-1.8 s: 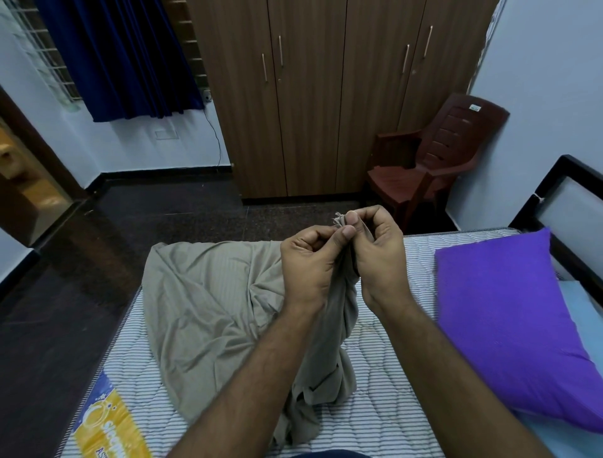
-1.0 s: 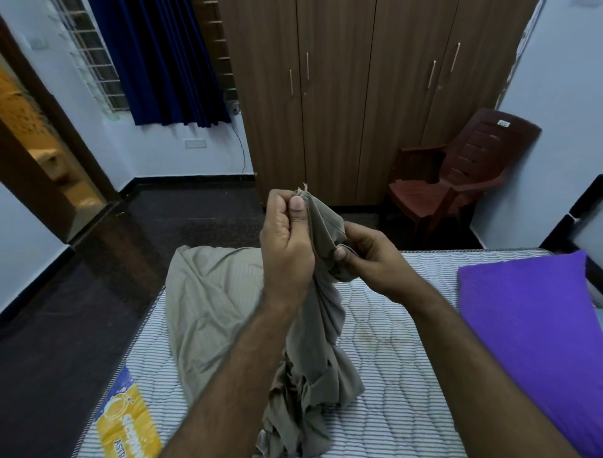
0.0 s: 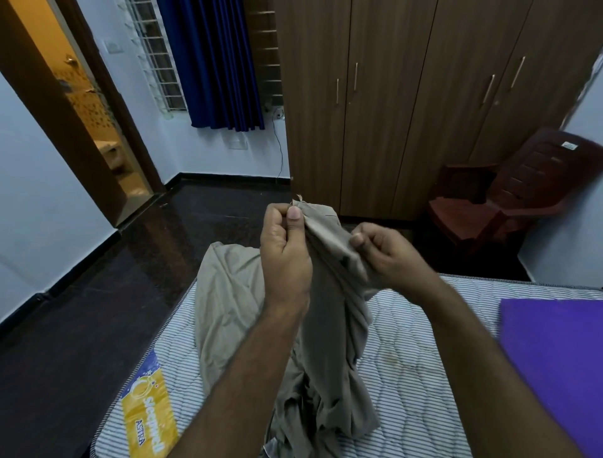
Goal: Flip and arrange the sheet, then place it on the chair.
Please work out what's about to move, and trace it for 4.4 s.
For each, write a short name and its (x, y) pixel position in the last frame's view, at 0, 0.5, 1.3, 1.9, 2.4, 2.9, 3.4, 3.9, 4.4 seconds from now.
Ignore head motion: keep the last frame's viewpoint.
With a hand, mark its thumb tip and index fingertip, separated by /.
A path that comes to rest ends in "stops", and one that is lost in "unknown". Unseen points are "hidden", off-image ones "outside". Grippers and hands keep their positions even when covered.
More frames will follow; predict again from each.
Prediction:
grey-beige bed sheet: (320, 335) (318, 333) (309, 326) (300, 331) (294, 333) (290, 335) (284, 338) (285, 339) (280, 341)
left hand: (293, 207)/(305, 220) (285, 207)/(301, 216) (276, 202)/(293, 212) (258, 207)/(275, 209) (245, 210)/(259, 217) (310, 224)/(276, 212) (322, 252)/(298, 239) (302, 229)/(295, 251) (313, 261)/(297, 258)
right hand: (348, 233)/(355, 254) (339, 247)/(330, 246) (326, 242)/(319, 235) (320, 244)/(301, 250) (318, 259)/(319, 258) (318, 251)/(318, 253) (317, 250)/(313, 249) (305, 271)/(299, 269) (324, 249)/(309, 244)

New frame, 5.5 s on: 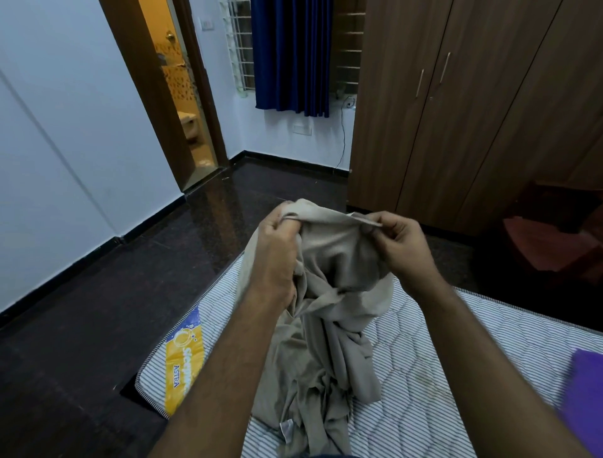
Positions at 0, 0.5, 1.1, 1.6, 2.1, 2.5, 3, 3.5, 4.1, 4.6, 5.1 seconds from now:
grey-beige bed sheet: (316, 316) (313, 331) (312, 335) (313, 326) (313, 330) (307, 330) (307, 324) (308, 319) (307, 324) (309, 338) (314, 337)
left hand: (305, 215)/(313, 222) (353, 231)/(353, 206) (359, 254)/(379, 247) (346, 221)/(327, 252) (327, 231)/(331, 221) (319, 226)/(317, 228) (353, 235)/(315, 251) (265, 216)/(258, 242) (185, 264)/(206, 282) (228, 282)/(226, 303) (267, 343)/(251, 311)
right hand: (363, 226)/(358, 229) (364, 235)/(351, 219) (350, 246)/(347, 240) (380, 223)/(363, 205) (343, 243)/(337, 227) (338, 256)/(329, 255) (359, 235)/(350, 229) (396, 235)/(384, 227) (435, 256)/(439, 257) (420, 272)/(429, 282) (423, 258)/(409, 274)

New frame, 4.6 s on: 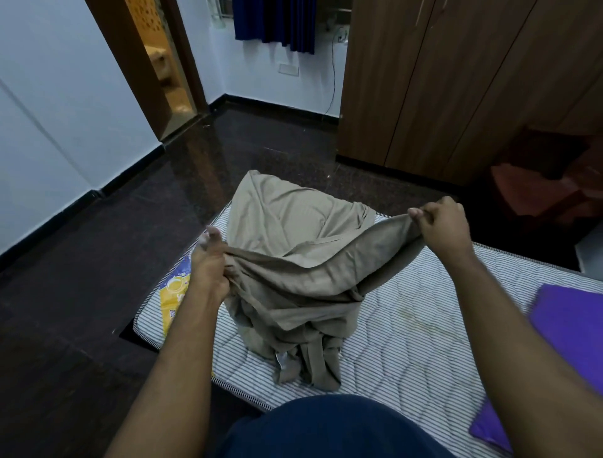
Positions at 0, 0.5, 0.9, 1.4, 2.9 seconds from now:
left hand: (217, 221)/(217, 242) (261, 281)/(243, 252) (206, 249)/(200, 253) (203, 251)/(204, 248) (271, 325)/(257, 295)
right hand: (412, 209)/(420, 219) (417, 193)/(402, 210) (432, 199)/(418, 206) (390, 243)/(399, 239) (374, 251)/(383, 246)

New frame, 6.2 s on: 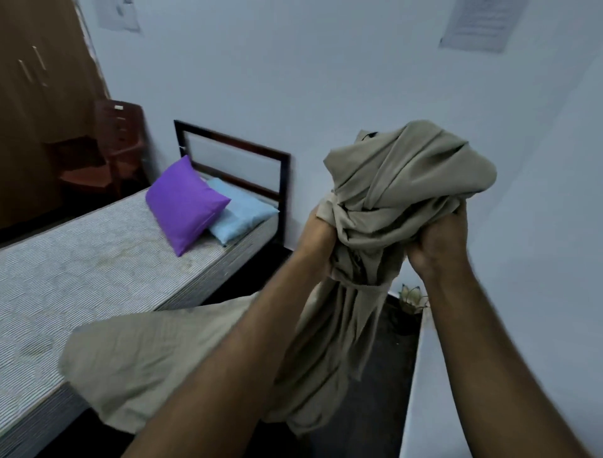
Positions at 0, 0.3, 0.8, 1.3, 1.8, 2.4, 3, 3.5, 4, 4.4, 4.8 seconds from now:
grey-beige bed sheet: (344, 293) (365, 262) (310, 232) (268, 281) (256, 283) (275, 286) (265, 313) (263, 338) (260, 318) (238, 228) (226, 239)
left hand: (350, 203)/(353, 214) (334, 157)/(355, 171) (234, 101)/(246, 99) (202, 177)/(213, 174) (201, 194)/(202, 187) (200, 220)/(206, 208) (207, 223)/(195, 223) (170, 244)/(175, 246) (181, 216)/(205, 209) (192, 156)/(189, 108) (157, 172)/(141, 121)
right hand: (423, 175)/(424, 170) (408, 141)/(401, 140) (382, 163)/(384, 176) (358, 184)/(345, 184) (347, 192)/(329, 187) (344, 197)/(345, 206) (321, 241)/(327, 242) (336, 282)/(338, 272) (313, 235)/(305, 231) (299, 163)/(301, 134) (337, 165)/(320, 165)

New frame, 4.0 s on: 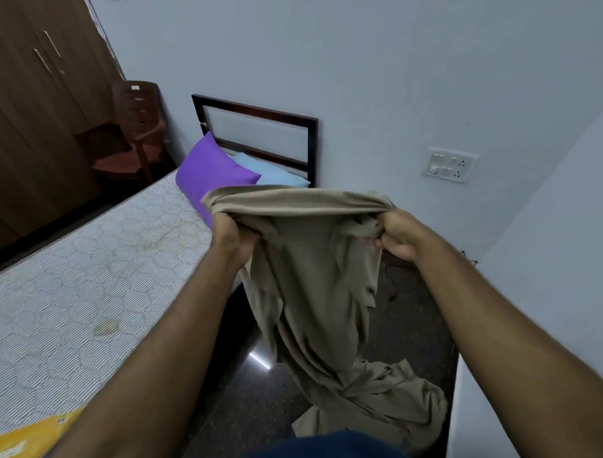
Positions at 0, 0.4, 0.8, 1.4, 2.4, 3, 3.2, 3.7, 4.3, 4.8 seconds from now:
grey-beige bed sheet: (320, 302) (296, 211) (283, 224) (296, 239) (303, 285) (312, 268) (306, 286) (301, 295) (322, 282) (300, 292)
left hand: (228, 201)/(251, 191) (238, 134)/(231, 75) (202, 156)/(182, 99) (226, 149)/(232, 153) (278, 144)/(289, 160) (275, 189)/(278, 186) (242, 182)/(253, 190) (248, 200)/(257, 202) (255, 207)/(264, 207) (260, 239)/(254, 223)
right hand: (370, 210)/(359, 206) (361, 129)/(362, 93) (402, 127)/(381, 129) (344, 123)/(315, 127) (272, 215)/(277, 185) (292, 199)/(286, 161) (331, 210)/(341, 188) (336, 285)/(327, 243) (381, 176)/(373, 182) (364, 211)/(361, 192)

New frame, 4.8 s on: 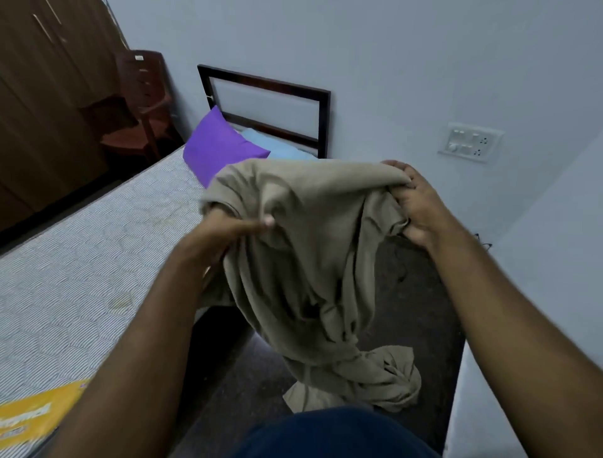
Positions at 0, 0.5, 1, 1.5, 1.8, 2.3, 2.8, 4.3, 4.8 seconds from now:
grey-beige bed sheet: (311, 274) (316, 248) (327, 272) (322, 271) (330, 284) (316, 307) (314, 299) (312, 304) (305, 220)
left hand: (271, 219)/(265, 202) (240, 188)/(269, 191) (259, 204)/(275, 209) (281, 228)/(284, 223) (251, 225)/(258, 224) (264, 251)/(266, 251) (243, 225)/(259, 239) (258, 245)/(268, 263) (265, 112)/(272, 112)
right hand: (380, 190)/(378, 170) (427, 176)/(374, 186) (420, 189)/(370, 207) (361, 251)/(360, 233) (405, 199)/(387, 203) (368, 229)/(364, 228) (384, 200)/(377, 213) (387, 256)/(387, 251) (400, 108)/(390, 122)

